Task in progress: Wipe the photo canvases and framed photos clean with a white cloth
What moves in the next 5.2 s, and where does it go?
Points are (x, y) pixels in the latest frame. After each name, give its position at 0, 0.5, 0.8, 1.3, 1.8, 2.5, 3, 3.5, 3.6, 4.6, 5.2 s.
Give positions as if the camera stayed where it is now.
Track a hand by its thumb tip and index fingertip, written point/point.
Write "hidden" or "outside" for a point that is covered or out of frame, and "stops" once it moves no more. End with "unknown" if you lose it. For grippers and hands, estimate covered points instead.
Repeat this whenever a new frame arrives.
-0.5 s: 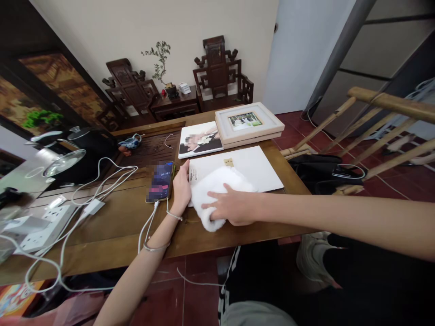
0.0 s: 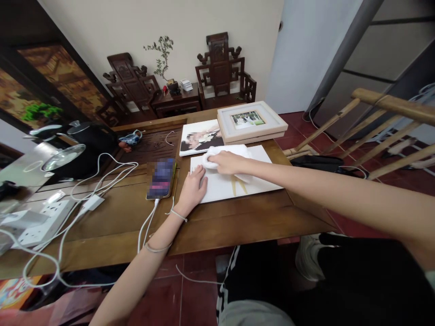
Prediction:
white fluffy cloth: (226, 155) (218, 158) (260, 152) (271, 184) (255, 149) (274, 190) (252, 154) (236, 170) (244, 184) (230, 155) (244, 198)
right hand: (219, 166)/(209, 165) (213, 154)/(204, 157) (260, 152)/(250, 155) (296, 195)/(283, 201) (259, 151)/(253, 153) (303, 208)/(289, 211) (253, 160)/(245, 161) (244, 186)/(224, 187) (251, 204)/(228, 205) (232, 168)/(217, 169) (250, 224)/(226, 223)

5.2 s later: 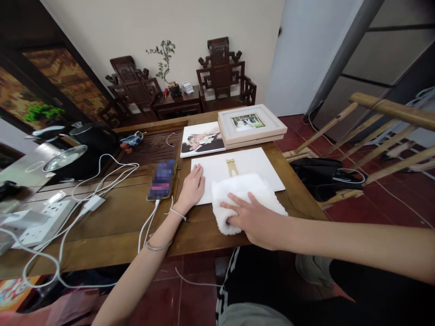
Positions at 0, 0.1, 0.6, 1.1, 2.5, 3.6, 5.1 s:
white fluffy cloth: (243, 199) (242, 195) (225, 158) (224, 193) hidden (256, 150) (240, 153)
left hand: (203, 177)/(205, 167) (203, 177)/(205, 167) (198, 169)/(202, 163) (193, 167)/(199, 160) (207, 179)/(208, 171) (207, 178)/(208, 170) (204, 177)/(206, 168)
right hand: (249, 225)/(225, 224) (247, 217)/(224, 218) (221, 174)/(205, 172) (229, 210)/(216, 218) unknown

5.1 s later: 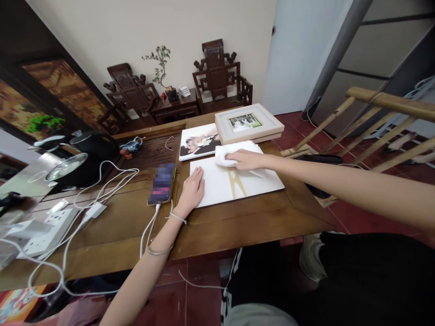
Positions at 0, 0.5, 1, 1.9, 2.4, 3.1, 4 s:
white fluffy cloth: (238, 154) (246, 188) (234, 166) (240, 190) (229, 172) (216, 188) (214, 159)
left hand: (203, 179)/(205, 170) (203, 180)/(205, 170) (203, 180)/(206, 170) (203, 180)/(206, 170) (203, 180)/(206, 170) (185, 169)/(194, 161) (206, 181)/(208, 171)
right hand: (240, 164)/(228, 165) (256, 210)/(231, 213) (243, 179)/(228, 182) (247, 212)/(225, 213) (230, 187)/(216, 189) (220, 206)/(209, 214) (204, 164)/(201, 166)

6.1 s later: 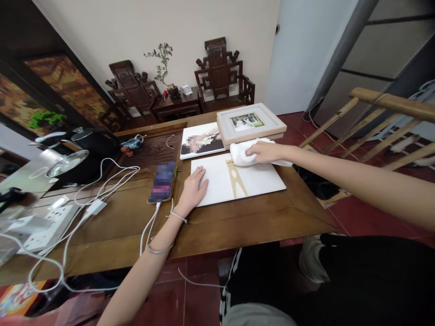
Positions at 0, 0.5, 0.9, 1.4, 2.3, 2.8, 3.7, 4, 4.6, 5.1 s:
white fluffy cloth: (253, 152) (271, 189) (264, 173) (264, 174) (264, 175) (252, 150) (262, 173) (252, 153) (266, 176) (269, 165)
right hand: (259, 160)/(253, 162) (296, 203)/(281, 208) (281, 178)/(273, 180) unknown

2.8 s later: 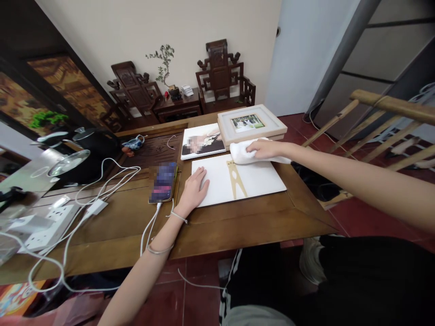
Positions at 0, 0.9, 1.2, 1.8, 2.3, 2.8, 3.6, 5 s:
white fluffy cloth: (253, 151) (263, 174) (253, 154) (267, 177) (270, 166) (228, 173) (231, 162) (227, 163)
left hand: (208, 180)/(208, 171) (208, 180)/(208, 171) (208, 180)/(208, 171) (208, 180)/(208, 171) (208, 180)/(208, 171) (206, 179)/(210, 171) (205, 180)/(208, 171) (194, 168)/(198, 161)
right hand: (258, 158)/(250, 160) (279, 182)/(267, 186) (260, 162)/(255, 165) (277, 181)/(268, 185) (269, 164)/(256, 166) (237, 192)/(220, 196) (238, 176)/(223, 179) (224, 180)/(209, 177)

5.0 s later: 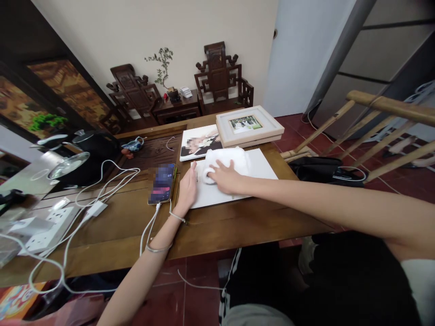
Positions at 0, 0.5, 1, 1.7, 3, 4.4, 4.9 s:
white fluffy cloth: (226, 164) (220, 196) (231, 166) (222, 160) (249, 153) (251, 154) (255, 164)
left hand: (193, 169)/(197, 163) (189, 168)/(194, 161) (206, 181)/(210, 173) stops
right hand: (222, 181)/(208, 178) (223, 219)/(212, 222) (228, 179)/(219, 178) (220, 156)/(209, 159) (258, 160)/(252, 163) (255, 158)/(250, 159) (266, 172)/(263, 171)

